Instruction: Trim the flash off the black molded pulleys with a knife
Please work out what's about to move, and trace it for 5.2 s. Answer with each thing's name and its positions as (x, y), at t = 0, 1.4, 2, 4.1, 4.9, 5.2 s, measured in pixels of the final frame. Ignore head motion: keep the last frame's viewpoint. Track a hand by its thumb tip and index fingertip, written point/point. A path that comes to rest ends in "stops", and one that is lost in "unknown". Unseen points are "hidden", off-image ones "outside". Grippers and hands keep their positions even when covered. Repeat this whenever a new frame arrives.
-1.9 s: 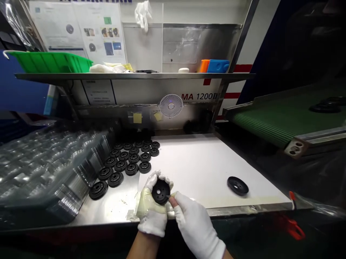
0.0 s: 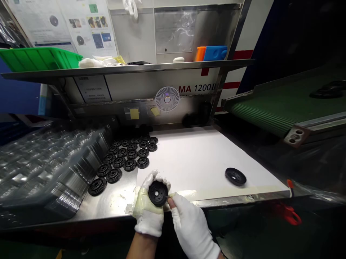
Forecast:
black molded pulley: (158, 194) (156, 197) (156, 198) (162, 198) (160, 204) (160, 206)
utility knife: (168, 197) (166, 202) (167, 203) (178, 203) (173, 204) (171, 206)
left hand: (155, 176)/(154, 174) (153, 182)/(155, 173) (153, 182)/(155, 176) (154, 184)/(160, 179) unknown
right hand: (173, 199)/(171, 206) (170, 205)/(169, 212) (171, 206)/(171, 213) (182, 211)/(171, 195) (183, 210)/(173, 204) (181, 214)/(169, 207)

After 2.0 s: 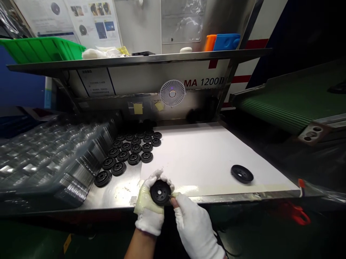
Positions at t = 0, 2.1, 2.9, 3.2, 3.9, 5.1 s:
black molded pulley: (161, 192) (166, 193) (165, 198) stops
utility knife: (171, 197) (183, 198) (179, 199) (177, 201) (177, 211) (216, 203)
right hand: (175, 201)/(175, 207) (187, 206)/(176, 190) (188, 206)/(178, 199) (187, 209)/(174, 202) (185, 218)/(173, 207) (203, 196)/(190, 182)

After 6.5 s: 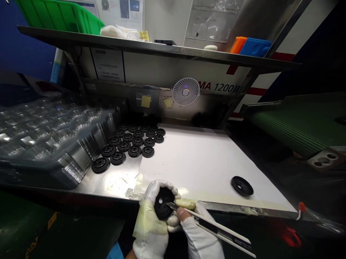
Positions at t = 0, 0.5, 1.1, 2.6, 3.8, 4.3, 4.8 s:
black molded pulley: (164, 203) (164, 203) (162, 204) (162, 203) (133, 160) stops
black molded pulley: (242, 186) (242, 186) (242, 186) (242, 186) (242, 186) (195, 187) (156, 187)
utility knife: (205, 225) (206, 224) (204, 222) (203, 219) (272, 169) (228, 181) (178, 194)
left hand: (160, 183)/(169, 190) (161, 184)/(167, 189) (163, 184)/(167, 189) (162, 181)/(167, 189) (142, 162)/(142, 149) unknown
right hand: (176, 203)/(176, 201) (178, 205)/(177, 202) (178, 203)/(175, 203) (177, 202)/(176, 202) (265, 176)/(265, 167) unknown

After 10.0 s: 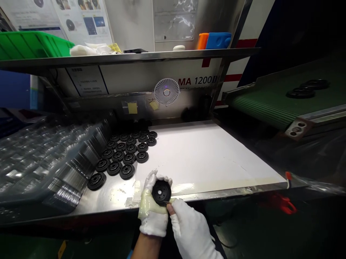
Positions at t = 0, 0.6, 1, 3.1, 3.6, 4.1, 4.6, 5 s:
black molded pulley: (161, 192) (161, 192) (158, 192) hidden (153, 146) stops
black molded pulley: (300, 94) (300, 94) (300, 94) (293, 87) (267, 94) (167, 188) (164, 195) (163, 187)
utility knife: (168, 204) (168, 205) (167, 206) (295, 79) (253, 90) (186, 163) (175, 187) (169, 195)
right hand: (173, 205)/(174, 215) (173, 205)/(173, 214) (172, 208)/(173, 220) (297, 75)/(303, 72) (253, 100)/(255, 101) (187, 171)/(185, 176) (179, 189)/(178, 196) (173, 197)/(173, 206)

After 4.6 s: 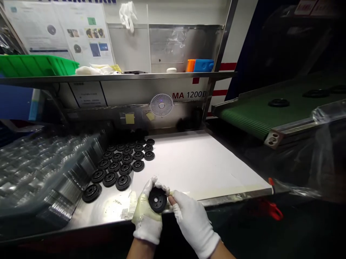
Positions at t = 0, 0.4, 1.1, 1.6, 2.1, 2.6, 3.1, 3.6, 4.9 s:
utility knife: (169, 195) (164, 204) (163, 207) (164, 205) (164, 208) (167, 205) (168, 202) (169, 204) (163, 216)
left hand: (156, 182)/(156, 182) (153, 182)/(151, 176) (152, 181)/(150, 177) (154, 180)/(154, 178) (155, 182)/(153, 179) (155, 182)/(153, 182) (153, 181)/(151, 182) (155, 185)/(156, 178) (150, 187)/(149, 178)
right hand: (173, 197)/(172, 204) (168, 205)/(168, 214) (166, 208)/(167, 217) (168, 208)/(169, 216) (170, 209)/(170, 218) (172, 208)/(171, 216) (171, 207)/(170, 216) (174, 209)/(172, 216) (167, 215)/(168, 228)

